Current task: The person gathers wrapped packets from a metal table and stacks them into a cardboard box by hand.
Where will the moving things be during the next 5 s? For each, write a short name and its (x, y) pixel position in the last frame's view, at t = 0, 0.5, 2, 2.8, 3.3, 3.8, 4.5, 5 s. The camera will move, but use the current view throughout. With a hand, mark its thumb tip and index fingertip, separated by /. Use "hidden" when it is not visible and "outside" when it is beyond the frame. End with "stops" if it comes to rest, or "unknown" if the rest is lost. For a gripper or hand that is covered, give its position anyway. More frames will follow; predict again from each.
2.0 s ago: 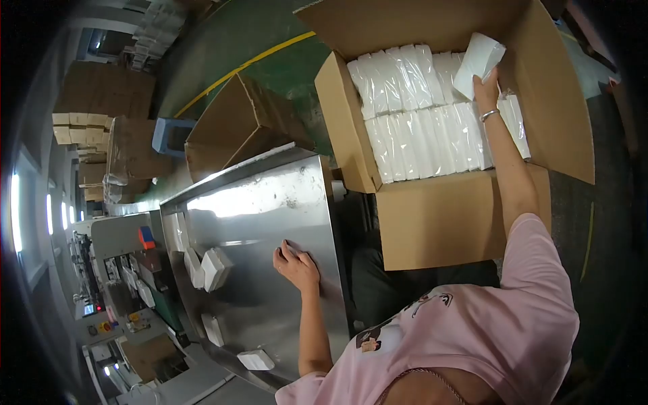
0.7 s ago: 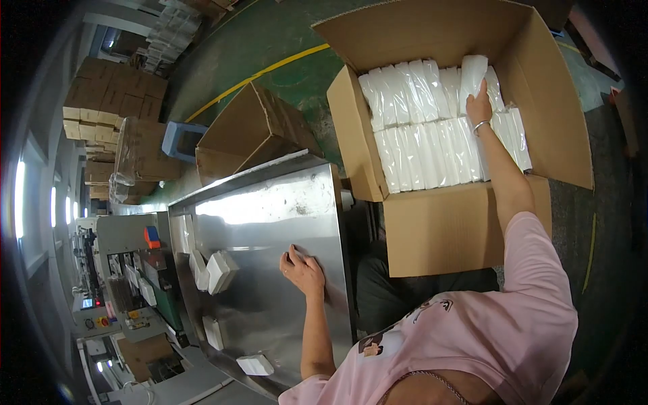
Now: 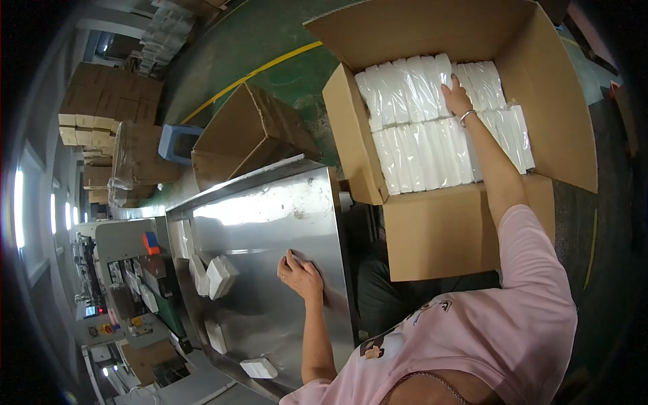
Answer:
left hand: (302, 263)/(288, 252) (304, 263)/(289, 252) (302, 264)/(288, 255) (300, 265)/(287, 257) (300, 264)/(287, 256) (299, 264)/(287, 254) (298, 267)/(283, 261) (227, 289)/(213, 297)
right hand: (442, 85)/(456, 73) (437, 87)/(451, 76) (474, 137)/(464, 107) (440, 148)/(432, 140) (428, 120)/(415, 106) (443, 87)/(457, 62) (451, 94)/(450, 72) (284, 158)/(268, 150)

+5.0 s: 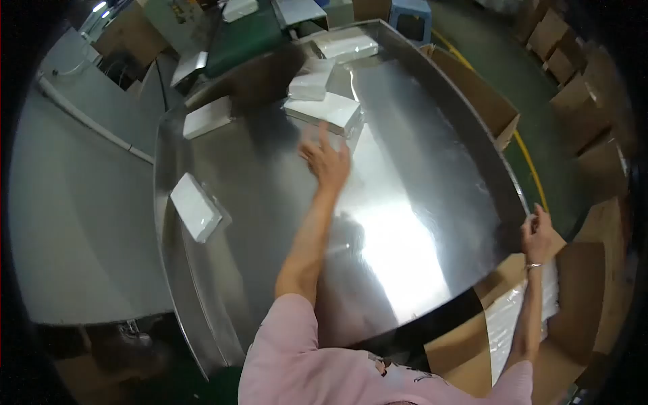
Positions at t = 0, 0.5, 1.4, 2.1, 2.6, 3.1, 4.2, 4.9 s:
white wrapped packet: (196, 208) (196, 208) (196, 208) (196, 208) (196, 208) (186, 195) (371, 280) (530, 331)
white wrapped packet: (208, 117) (208, 117) (208, 117) (236, 137) (244, 195) (195, 178) (402, 236) (564, 320)
white wrapped packet: (324, 111) (340, 115) (359, 187) (359, 187) (359, 187) (322, 222) (412, 222) (574, 344)
white wrapped packet: (312, 80) (314, 80) (375, 133) (375, 133) (431, 194) (327, 211) (415, 207) (578, 348)
white wrapped packet: (346, 45) (346, 45) (384, 87) (391, 124) (434, 188) (329, 195) (422, 191) (580, 351)
left hand: (341, 144)/(321, 123) (316, 103)/(312, 92) (286, 134)/(287, 127) (222, 150)/(225, 128) (241, 198)/(233, 201) (190, 170)/(183, 179) (327, 245)/(326, 239) (543, 337)/(548, 314)
right hand: (531, 226)/(535, 207) (401, 80)/(384, 56) (377, 85)/(395, 83) (411, 131)/(392, 126) (446, 199)/(435, 187) (333, 227)/(349, 202) (450, 245)/(462, 187) (560, 348)/(567, 367)

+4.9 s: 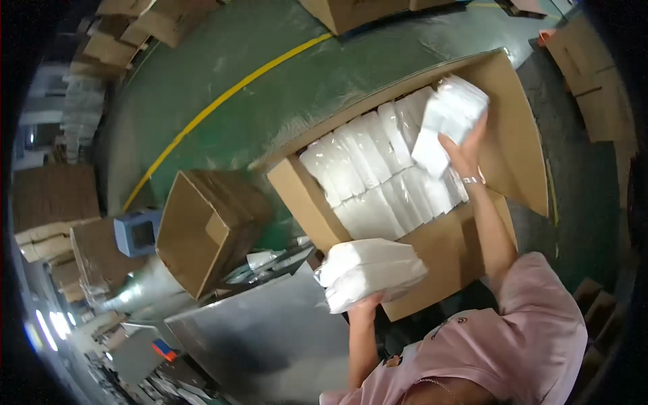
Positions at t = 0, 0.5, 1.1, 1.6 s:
white wrapped packet: (375, 287) (413, 222) (485, 120) (433, 97)
white wrapped packet: (368, 260) (418, 197) (468, 111) (420, 102)
white wrapped packet: (440, 137) (399, 124) (394, 128) (394, 128)
white wrapped packet: (451, 122) (415, 115) (404, 117) (404, 117)
white wrapped packet: (460, 107) (434, 107) (413, 106) (413, 106)
left hand: (385, 280)/(362, 259) (415, 216)/(394, 206) (455, 119)/(447, 103) (432, 144)/(433, 132)
right hand: (443, 134)/(483, 107) (411, 120)/(426, 107) (472, 130)/(495, 109) (427, 109)/(443, 90)

